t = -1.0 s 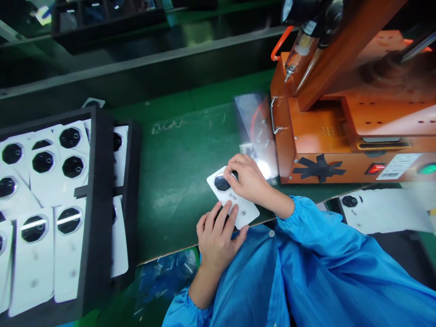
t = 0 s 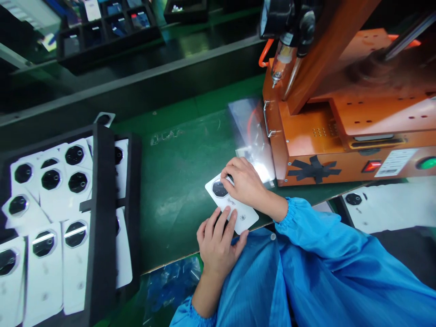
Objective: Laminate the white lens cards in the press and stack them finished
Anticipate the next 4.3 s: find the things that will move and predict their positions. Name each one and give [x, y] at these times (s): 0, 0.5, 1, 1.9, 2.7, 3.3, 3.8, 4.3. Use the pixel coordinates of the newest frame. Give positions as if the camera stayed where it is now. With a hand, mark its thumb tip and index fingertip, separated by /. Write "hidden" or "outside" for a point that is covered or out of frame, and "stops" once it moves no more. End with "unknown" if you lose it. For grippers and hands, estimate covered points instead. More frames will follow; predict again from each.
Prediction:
white lens card: [232, 203] [235, 207] [319, 227] [434, 138] [376, 122] [378, 135] stops
white lens card: [373, 137] [373, 137] [373, 137] [370, 141] [216, 139] [230, 138] [238, 138] [317, 235]
right hand: [224, 177]/[223, 179] [252, 231]/[240, 220] [330, 238]/[314, 228] [430, 171]/[406, 159] [375, 132]/[354, 126] [389, 164]/[410, 144] [429, 169]/outside [356, 255]/[336, 238]

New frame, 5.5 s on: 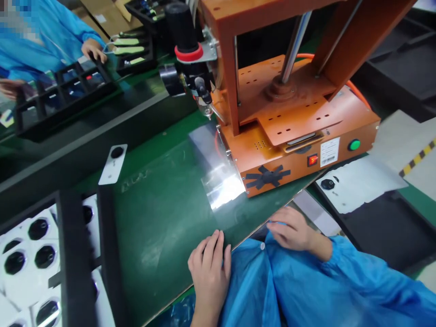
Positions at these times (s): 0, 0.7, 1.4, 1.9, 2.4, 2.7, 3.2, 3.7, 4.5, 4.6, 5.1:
white lens card: [113, 164] [113, 164] [113, 164] [113, 164] [113, 164] [113, 164] [117, 143] [145, 189] [181, 246] [181, 245] [172, 249]
small translucent film piece: hidden hidden hidden hidden [193, 229] [220, 240] [210, 239] [213, 239] [183, 207] [178, 213] hidden
left hand: [226, 250]/[224, 234] [214, 236]/[202, 222] [199, 248]/[192, 230] [194, 242]/[189, 227] [193, 237]/[194, 231] [208, 243]/[201, 220] [146, 166]/[150, 165] unknown
right hand: [273, 230]/[267, 232] [246, 221]/[238, 220] [231, 246]/[227, 225] [213, 233]/[212, 231] [197, 237]/[198, 234] [222, 244]/[216, 244] [226, 235]/[219, 237] [227, 238]/[222, 241] [184, 205]/[186, 209] [179, 211]/[181, 215] [173, 223]/[176, 227]

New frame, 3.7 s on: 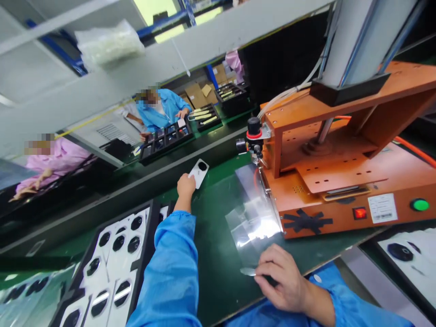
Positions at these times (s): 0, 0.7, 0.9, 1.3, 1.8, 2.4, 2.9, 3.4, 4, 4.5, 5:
white lens card: [343, 190] [343, 190] [343, 190] [343, 190] [343, 190] [343, 190] [343, 190] [343, 190] [341, 178] [272, 235] [229, 204]
white lens card: [207, 210] [221, 269] [222, 268] [217, 267] [219, 266] [221, 266] [221, 268] [325, 269] [426, 236] [340, 175] [332, 178]
small translucent film piece: [249, 271] [224, 232] [220, 237] hidden hidden hidden hidden hidden hidden hidden hidden
right hand: [262, 274]/[257, 276] [225, 230]/[226, 235] [221, 235]/[221, 240] [213, 246]/[215, 251] [214, 243]/[218, 247] [214, 243]/[218, 245] [235, 308]/[227, 297] [367, 314]/[350, 294] outside [347, 189]/[328, 186] [334, 190]/[325, 182]

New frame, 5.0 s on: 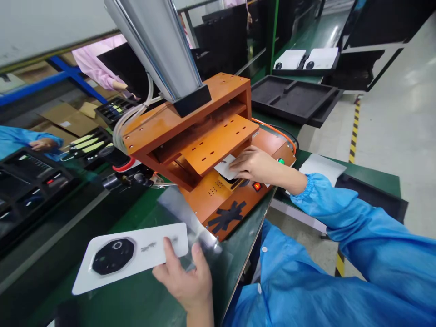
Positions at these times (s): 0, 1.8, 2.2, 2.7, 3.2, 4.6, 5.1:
white lens card: [133, 256] [267, 235] [306, 194] [304, 193] [301, 194] stops
white lens card: [227, 167] [238, 173] stops
left hand: [197, 244]/[164, 241] [276, 278]/[280, 256] [276, 284]/[281, 268] [224, 297]/[224, 278] outside/[194, 310] outside outside
right hand: [233, 176]/[228, 171] [282, 239]/[282, 236] [315, 192]/[314, 191] [307, 191]/[307, 190] [267, 243]/[260, 245] [202, 271]/[199, 274] [201, 277]/[195, 283]

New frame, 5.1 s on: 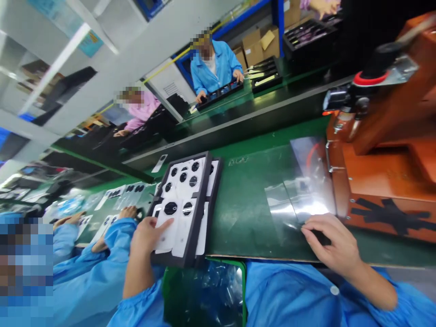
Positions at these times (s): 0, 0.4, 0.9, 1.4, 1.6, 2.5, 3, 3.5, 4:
white lens card: [168, 224] [210, 225] [282, 225] [282, 224] [282, 224] [283, 226] [284, 225] [285, 220] outside
right hand: [305, 229]/[304, 229] [305, 217]/[304, 222] [289, 200]/[289, 204] [278, 204]/[278, 209] [278, 203]/[279, 208] [280, 202]/[282, 206] [294, 222]/[288, 212] [289, 242]/[284, 231] outside

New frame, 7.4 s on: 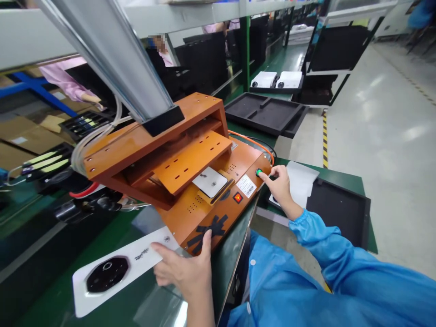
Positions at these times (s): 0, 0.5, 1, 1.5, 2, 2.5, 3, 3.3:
white lens card: [124, 270] [265, 253] [284, 207] [288, 209] hidden hidden hidden hidden
stack of white lens cards: [300, 183] [300, 183] [300, 183] [298, 186] [296, 193] [293, 199] [292, 195] [295, 183]
left hand: [207, 233]/[147, 249] [272, 279]/[281, 265] [276, 195]/[272, 189] [284, 184]/[278, 178] [282, 182]/[278, 179] [283, 190]/[280, 188] [284, 187]/[281, 185] [287, 179]/[281, 174]
right hand: [261, 173]/[271, 176] [286, 256]/[274, 245] [289, 207]/[286, 203] [303, 194]/[312, 185] [303, 200]/[305, 194] [298, 215]/[295, 203] [296, 210]/[293, 202] [302, 195]/[299, 188]

